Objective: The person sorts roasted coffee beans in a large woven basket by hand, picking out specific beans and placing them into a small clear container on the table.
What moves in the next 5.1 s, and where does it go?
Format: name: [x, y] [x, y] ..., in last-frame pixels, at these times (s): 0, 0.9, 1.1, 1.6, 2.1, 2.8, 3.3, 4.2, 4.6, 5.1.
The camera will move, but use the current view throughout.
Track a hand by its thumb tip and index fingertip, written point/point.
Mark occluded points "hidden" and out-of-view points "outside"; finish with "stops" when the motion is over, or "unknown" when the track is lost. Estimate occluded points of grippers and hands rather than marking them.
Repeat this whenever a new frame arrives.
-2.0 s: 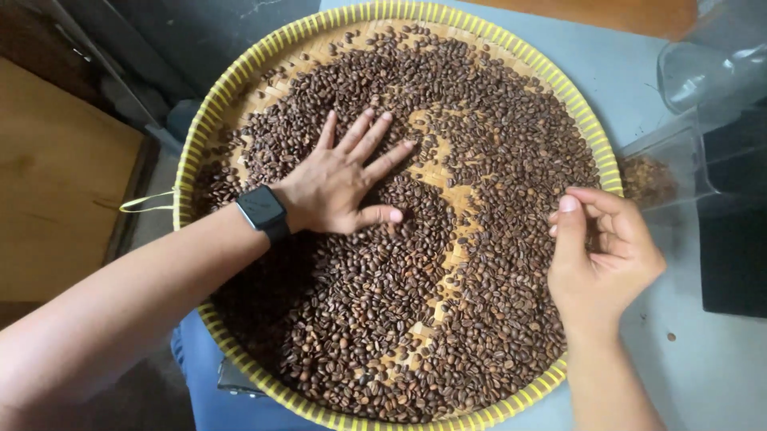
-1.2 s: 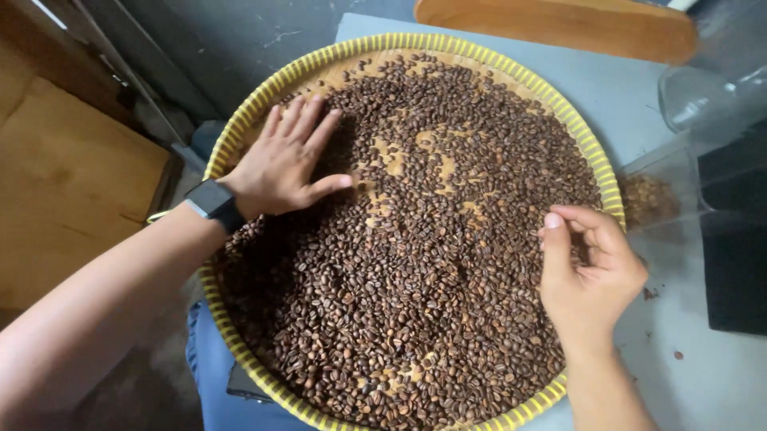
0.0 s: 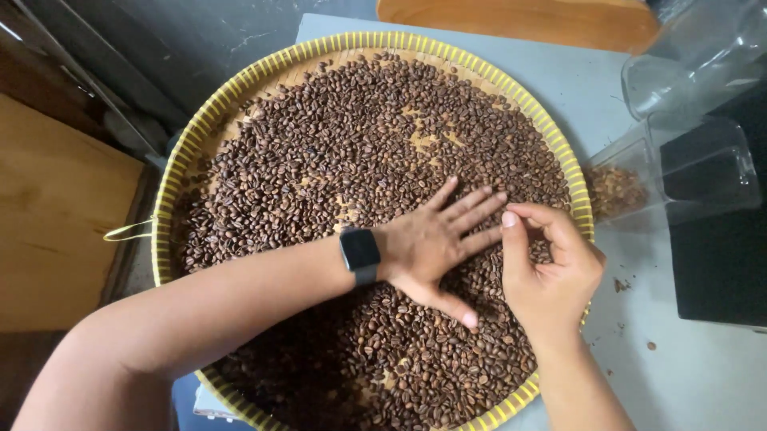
pile of roasted coffee beans: [378, 239] [376, 251] [376, 244] [374, 240] [379, 252] [376, 250] [376, 247] [368, 247] [362, 239] [353, 229]
left hand: [483, 329]/[513, 226] [320, 203]/[304, 120] [361, 176]/[345, 97] [487, 251]/[499, 163] [361, 270]/[368, 194] [406, 329]/[376, 231] [485, 243]/[481, 159] [383, 185]/[359, 112] [378, 154]/[354, 95] [379, 154]/[357, 96]
right hand: [511, 216]/[514, 206] [505, 215]/[505, 211] [505, 216]/[505, 211] [506, 214]/[507, 208] [508, 214]/[508, 209] [501, 213]/[503, 210] [498, 218]/[498, 211] [481, 224]/[481, 219] [484, 226]/[483, 220] [488, 222]/[488, 217]

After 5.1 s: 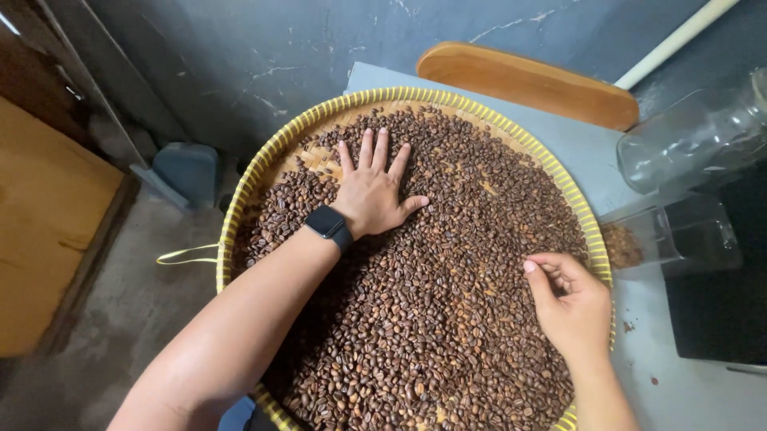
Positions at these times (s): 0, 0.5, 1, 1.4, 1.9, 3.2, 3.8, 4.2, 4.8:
right hand: [529, 266]/[528, 262] [513, 178]/[507, 172] [499, 178]/[495, 168] [492, 176]/[491, 170] [754, 201]/[747, 196] [531, 238]/[523, 235] [535, 237]/[524, 234] [531, 238]/[524, 235] [710, 229]/[694, 224]

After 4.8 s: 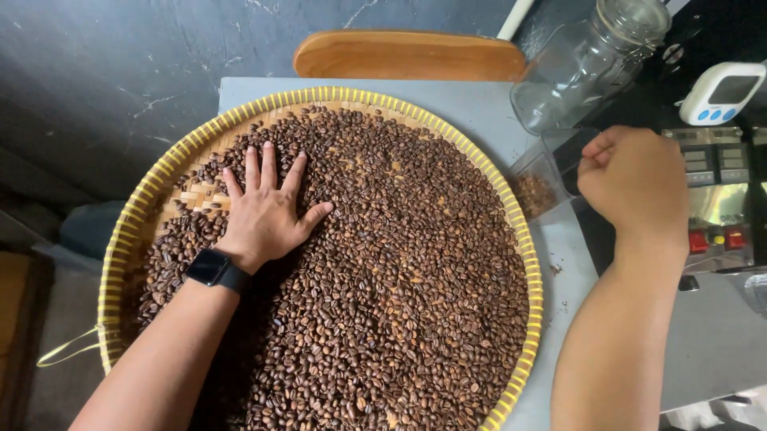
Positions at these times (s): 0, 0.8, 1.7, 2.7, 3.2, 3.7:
right hand: [597, 164]/[584, 162] [453, 205]/[444, 205] [602, 161]/[595, 167] [467, 263]/[455, 258] [567, 189]/[573, 190] [590, 202]/[562, 193]

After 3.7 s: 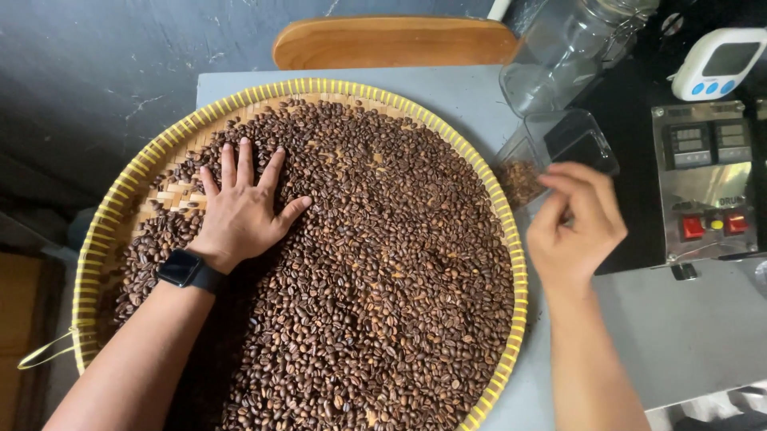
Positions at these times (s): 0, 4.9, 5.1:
pile of roasted coffee beans: [314, 273] [309, 293] [309, 300]
left hand: [308, 199]/[281, 144] [434, 410]/[462, 330] [428, 362]/[432, 271]
right hand: [572, 189]/[542, 180] [438, 256]/[466, 284] [445, 248]/[470, 273]

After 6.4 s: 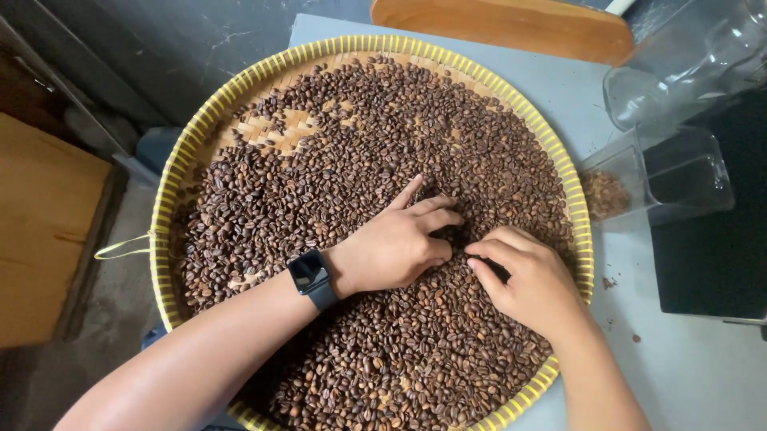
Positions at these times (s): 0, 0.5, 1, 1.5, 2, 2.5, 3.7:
single light brown coffee bean: hidden [468, 251] [475, 244] [479, 242] [568, 219] [659, 195] hidden
left hand: [441, 262]/[440, 258] [465, 251]/[463, 246] [467, 245]/[472, 240] [466, 249]/[474, 240] [449, 298]/[469, 257] [450, 300]/[469, 280] [442, 273]/[450, 257]
right hand: [471, 261]/[467, 250] [465, 264]/[467, 255] [481, 247]/[481, 240] [489, 244]/[488, 237] [721, 193]/[726, 192] [693, 191]/[688, 185] [504, 237]/[502, 234]

